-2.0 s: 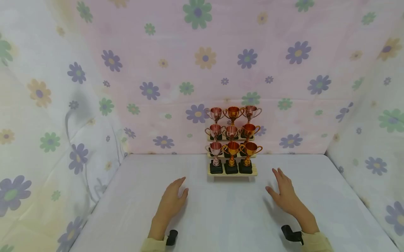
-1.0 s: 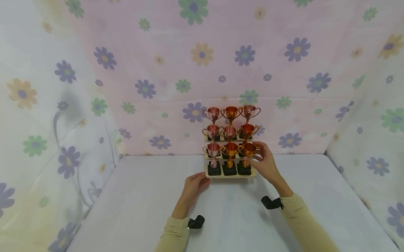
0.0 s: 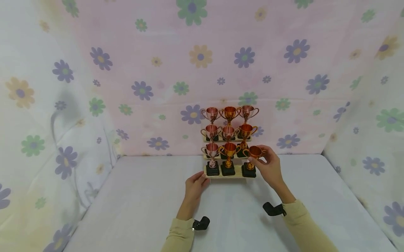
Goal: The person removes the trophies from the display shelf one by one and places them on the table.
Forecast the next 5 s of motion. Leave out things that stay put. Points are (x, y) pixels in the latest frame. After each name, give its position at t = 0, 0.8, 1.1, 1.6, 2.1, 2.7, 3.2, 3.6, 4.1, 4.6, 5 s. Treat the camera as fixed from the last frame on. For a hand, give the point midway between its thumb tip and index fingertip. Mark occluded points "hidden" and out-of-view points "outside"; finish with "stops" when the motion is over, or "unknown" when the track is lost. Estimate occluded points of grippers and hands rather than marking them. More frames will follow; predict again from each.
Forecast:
gold trophy: (252, 162) (269, 164) (272, 160) (267, 154) (266, 152) stops
right hand: (249, 152) (267, 155) (270, 152) (263, 146) (262, 142) (263, 143) (264, 151) (265, 170) (249, 171) (236, 158) (229, 154)

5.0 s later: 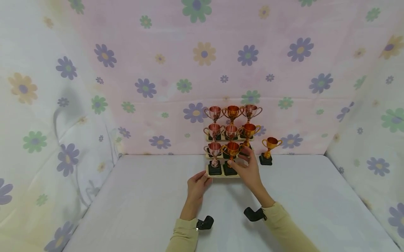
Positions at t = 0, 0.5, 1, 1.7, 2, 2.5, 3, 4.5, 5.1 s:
gold trophy: (232, 159) (231, 158) (232, 159) (237, 160) (244, 162) (262, 170) (283, 179) (295, 161) (290, 153)
right hand: (232, 153) (228, 151) (229, 149) (233, 151) (241, 154) (260, 164) (283, 172) (294, 153) (289, 144)

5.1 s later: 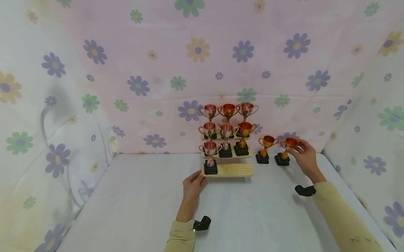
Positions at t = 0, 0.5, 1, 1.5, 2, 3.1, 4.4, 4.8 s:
rose-pink trophy: (210, 157) (210, 157) (210, 157) (210, 157) (210, 157) (211, 158) (215, 161) (225, 164)
right hand: (285, 143) (284, 142) (283, 148) (273, 173) (249, 171) (209, 151) (208, 154) (218, 156)

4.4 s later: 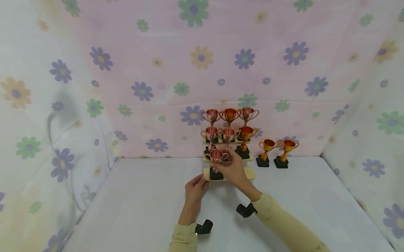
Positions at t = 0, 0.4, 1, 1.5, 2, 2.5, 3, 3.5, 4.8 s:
rose-pink trophy: (217, 165) (227, 167) (258, 175) (282, 181) (299, 179) (302, 174) (308, 165) (308, 156) (305, 154)
right hand: (210, 157) (221, 160) (254, 168) (279, 174) (297, 174) (301, 168) (306, 159) (305, 148) (303, 162)

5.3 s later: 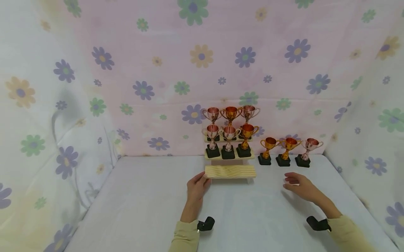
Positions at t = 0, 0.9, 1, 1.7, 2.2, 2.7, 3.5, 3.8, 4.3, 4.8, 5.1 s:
rose-pink trophy: (213, 141) (213, 141) (213, 141) (213, 141) (207, 142) (192, 146) (194, 151) stops
left hand: (201, 174) (200, 137) (202, 134) (210, 129) (203, 132) (184, 137) (189, 142) (189, 142) (186, 146) (186, 139) (210, 139)
right hand: (279, 180) (250, 173) stops

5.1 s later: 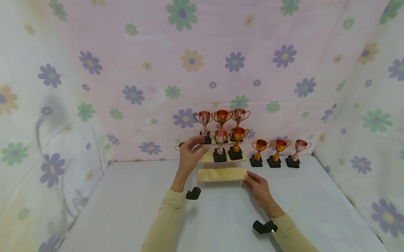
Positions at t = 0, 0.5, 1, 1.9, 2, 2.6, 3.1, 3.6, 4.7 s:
rose-pink trophy: (220, 146) (220, 145) (218, 149) (175, 170) (172, 169) (168, 160) (167, 158) stops
left hand: (201, 142) (219, 134) (217, 139) (171, 161) (167, 159) (164, 151) (163, 149) (163, 150) (177, 152)

